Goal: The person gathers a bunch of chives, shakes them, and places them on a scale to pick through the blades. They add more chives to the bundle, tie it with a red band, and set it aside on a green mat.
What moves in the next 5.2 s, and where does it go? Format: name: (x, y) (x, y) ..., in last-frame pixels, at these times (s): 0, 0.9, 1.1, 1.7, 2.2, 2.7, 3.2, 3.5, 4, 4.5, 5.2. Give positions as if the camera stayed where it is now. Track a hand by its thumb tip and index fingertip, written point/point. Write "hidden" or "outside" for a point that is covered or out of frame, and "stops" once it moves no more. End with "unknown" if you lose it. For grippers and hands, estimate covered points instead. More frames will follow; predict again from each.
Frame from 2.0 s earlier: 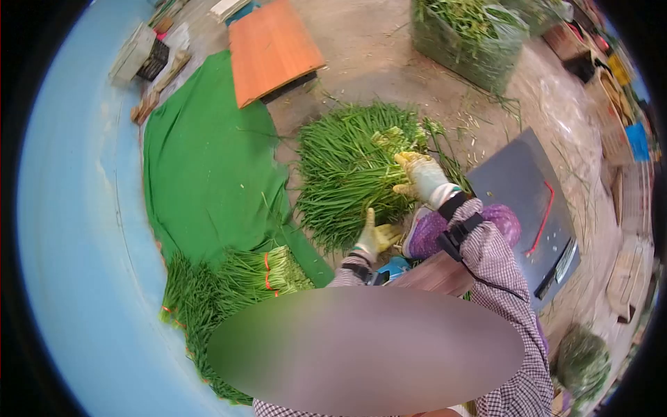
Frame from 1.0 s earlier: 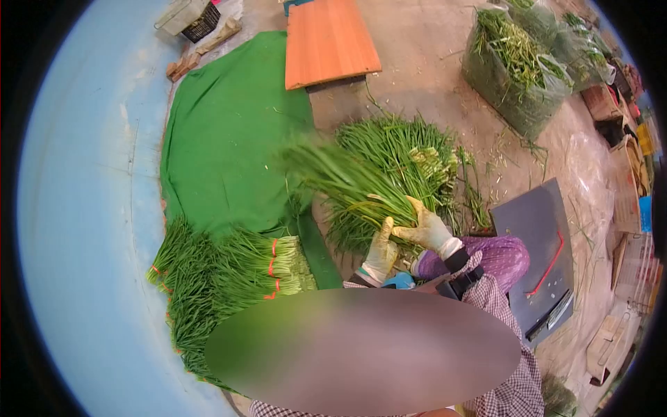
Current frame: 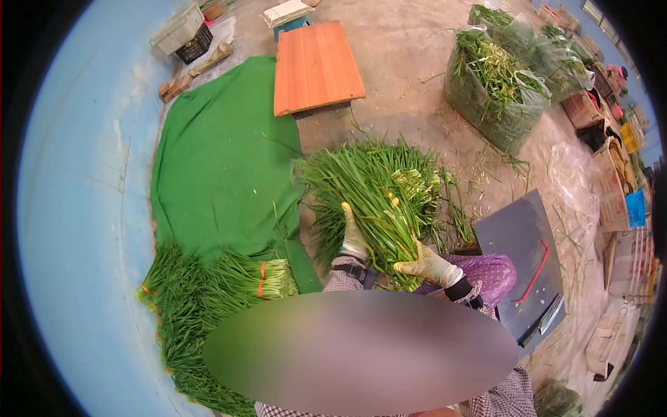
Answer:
bunch of green chives: (373, 214) (601, 177) (561, 203) (584, 217) (567, 206) (564, 211) (525, 202) (538, 185) (527, 169) (500, 119) (549, 180)
left hand: (345, 201)/(382, 195) (585, 233)/(595, 207) (546, 242)/(560, 220) (589, 243)/(599, 209) (500, 146)/(503, 147) (530, 188)/(511, 131) (542, 188)/(539, 165) (568, 180)/(568, 171) (566, 95)/(568, 101) (515, 27)/(525, 41) (594, 72)/(603, 87)
right hand: (395, 270)/(404, 239) (591, 223)/(609, 188) (563, 235)/(575, 204) (609, 199)/(620, 187) (600, 187)/(613, 170) (597, 185)/(615, 167) (557, 176)/(567, 146) (618, 197)/(623, 164) (503, 266)/(530, 234) (468, 297)/(472, 293) (556, 304)/(547, 263)

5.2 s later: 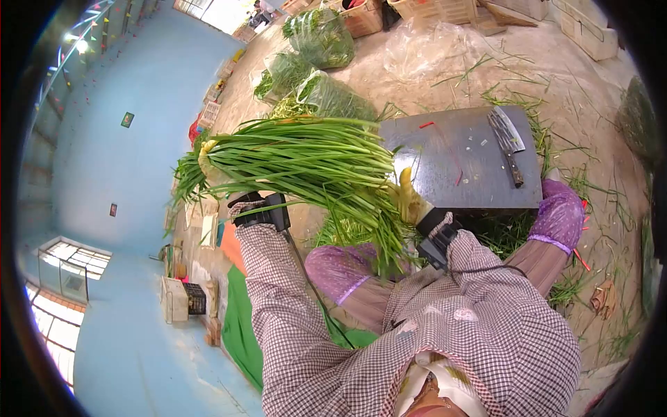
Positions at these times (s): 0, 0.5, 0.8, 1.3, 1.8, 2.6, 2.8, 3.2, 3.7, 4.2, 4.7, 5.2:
bunch of green chives: (297, 165) (273, 161) (272, 155) (272, 160) (283, 171) (281, 177) (279, 183) (284, 190) (280, 195) (278, 198) (287, 208) (292, 207)
handful of loose chive scraps: hidden (445, 234) (395, 211) (426, 208) (396, 192) hidden hidden hidden hidden hidden hidden hidden
left hand: (202, 155)/(210, 144) (177, 151)/(186, 142) (173, 147)/(185, 132) (188, 162)/(191, 152) (194, 162)/(197, 153) (199, 163)/(197, 154) (195, 168)/(194, 157) (204, 171)/(206, 156) (193, 190)/(192, 179) (184, 195)/(184, 184) (192, 208)/(190, 195) (185, 203)/(184, 189)
right hand: (405, 169)/(365, 174) (445, 232)/(431, 234) (382, 200)/(372, 183) (421, 185)/(412, 192) (391, 175)/(384, 179) (368, 193)/(369, 184) (369, 207)/(368, 202) (353, 171)/(352, 166) (422, 172)/(417, 175) (384, 186)/(384, 179) (406, 205)/(407, 209) (374, 173)/(363, 180)

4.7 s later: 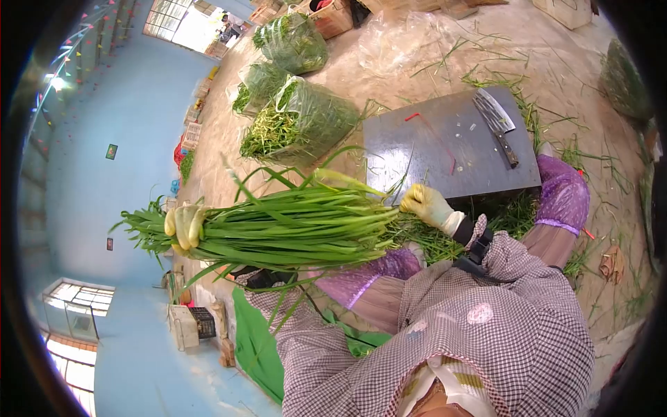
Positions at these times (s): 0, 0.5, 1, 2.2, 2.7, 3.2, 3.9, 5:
bunch of green chives: (279, 227) (285, 224) (255, 220) (269, 185) (273, 182) (266, 183) (304, 233) (271, 217)
left hand: (180, 242)/(175, 229) (173, 237)/(170, 221) (176, 251)/(170, 231) (187, 195)/(189, 187) (192, 190)/(194, 182) (179, 206)/(180, 197) (227, 248)/(231, 243) (202, 240)/(205, 233)
right hand: (403, 204)/(404, 207) (366, 177)/(356, 185) (398, 179)/(405, 164) (388, 220)/(381, 223) (379, 193)/(370, 196) (421, 260)/(416, 239) (423, 215)/(419, 219) (374, 311)/(373, 307)

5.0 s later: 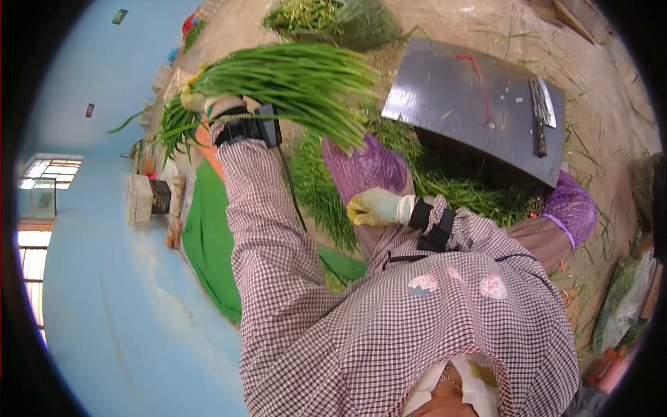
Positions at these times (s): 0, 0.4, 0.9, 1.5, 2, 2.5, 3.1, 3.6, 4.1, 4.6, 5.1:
bunch of green chives: (279, 81) (287, 83) (292, 87) (298, 90) (323, 83) (334, 148) (333, 152) (333, 153) (343, 159) (338, 163) (339, 164)
left hand: (190, 86)/(198, 78) (194, 90)/(198, 78) (196, 87)/(201, 78) (207, 93)/(206, 82) (225, 86)/(233, 70) (258, 154)/(259, 145) (250, 151)/(250, 140) (253, 152)/(253, 141) (265, 153)/(264, 140) (257, 152)/(257, 144) (256, 149)/(257, 139)
right hand: (358, 221)/(357, 218) (394, 181)/(391, 174) (392, 192)/(388, 187) (417, 177)/(416, 170) (353, 205)/(347, 200) (444, 161)/(442, 148) (443, 174)/(449, 171) (405, 146)/(395, 148) (433, 157)/(431, 142) (440, 148)/(437, 152) (397, 132)/(390, 133)

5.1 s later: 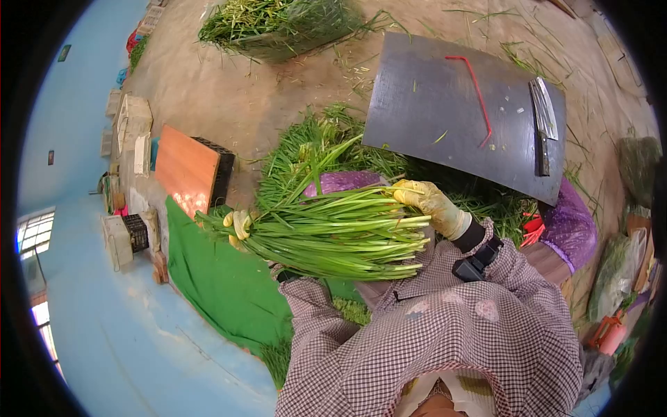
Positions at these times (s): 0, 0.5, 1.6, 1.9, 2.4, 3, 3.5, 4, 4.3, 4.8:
right hand: (397, 196)/(387, 193) (451, 205)/(453, 199) (404, 166)/(388, 171) (409, 178)/(410, 180) (370, 194)/(363, 186) (396, 216)/(383, 209) (417, 191)/(409, 187) (436, 218)/(431, 208) (377, 226)/(369, 219) (455, 210)/(455, 213)

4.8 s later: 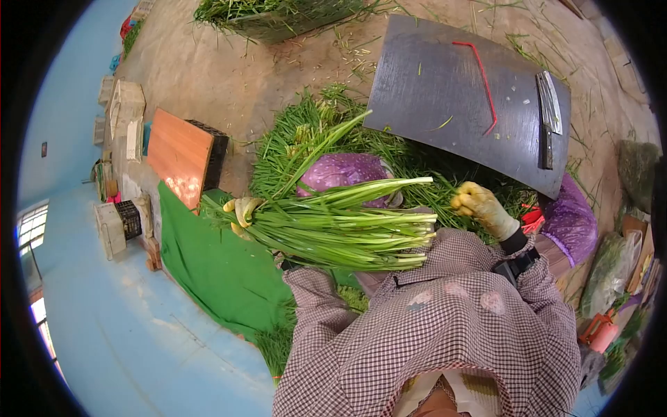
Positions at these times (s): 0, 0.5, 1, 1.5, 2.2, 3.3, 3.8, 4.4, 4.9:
left hand: (231, 225)/(226, 209) (229, 223)/(223, 208) (225, 230)/(218, 213) (238, 221)/(233, 205) (236, 225)/(231, 206) (233, 234)/(224, 215) (235, 231)/(227, 210) (234, 226)/(226, 203) (236, 222)/(232, 196)
right hand: (460, 197)/(459, 201) (395, 190)/(393, 182) (362, 213)/(362, 211) (408, 193)/(397, 185) (391, 181)/(379, 188) (396, 217)/(392, 205) (403, 198)/(401, 194) (409, 231)/(394, 213) (407, 215)/(395, 200)

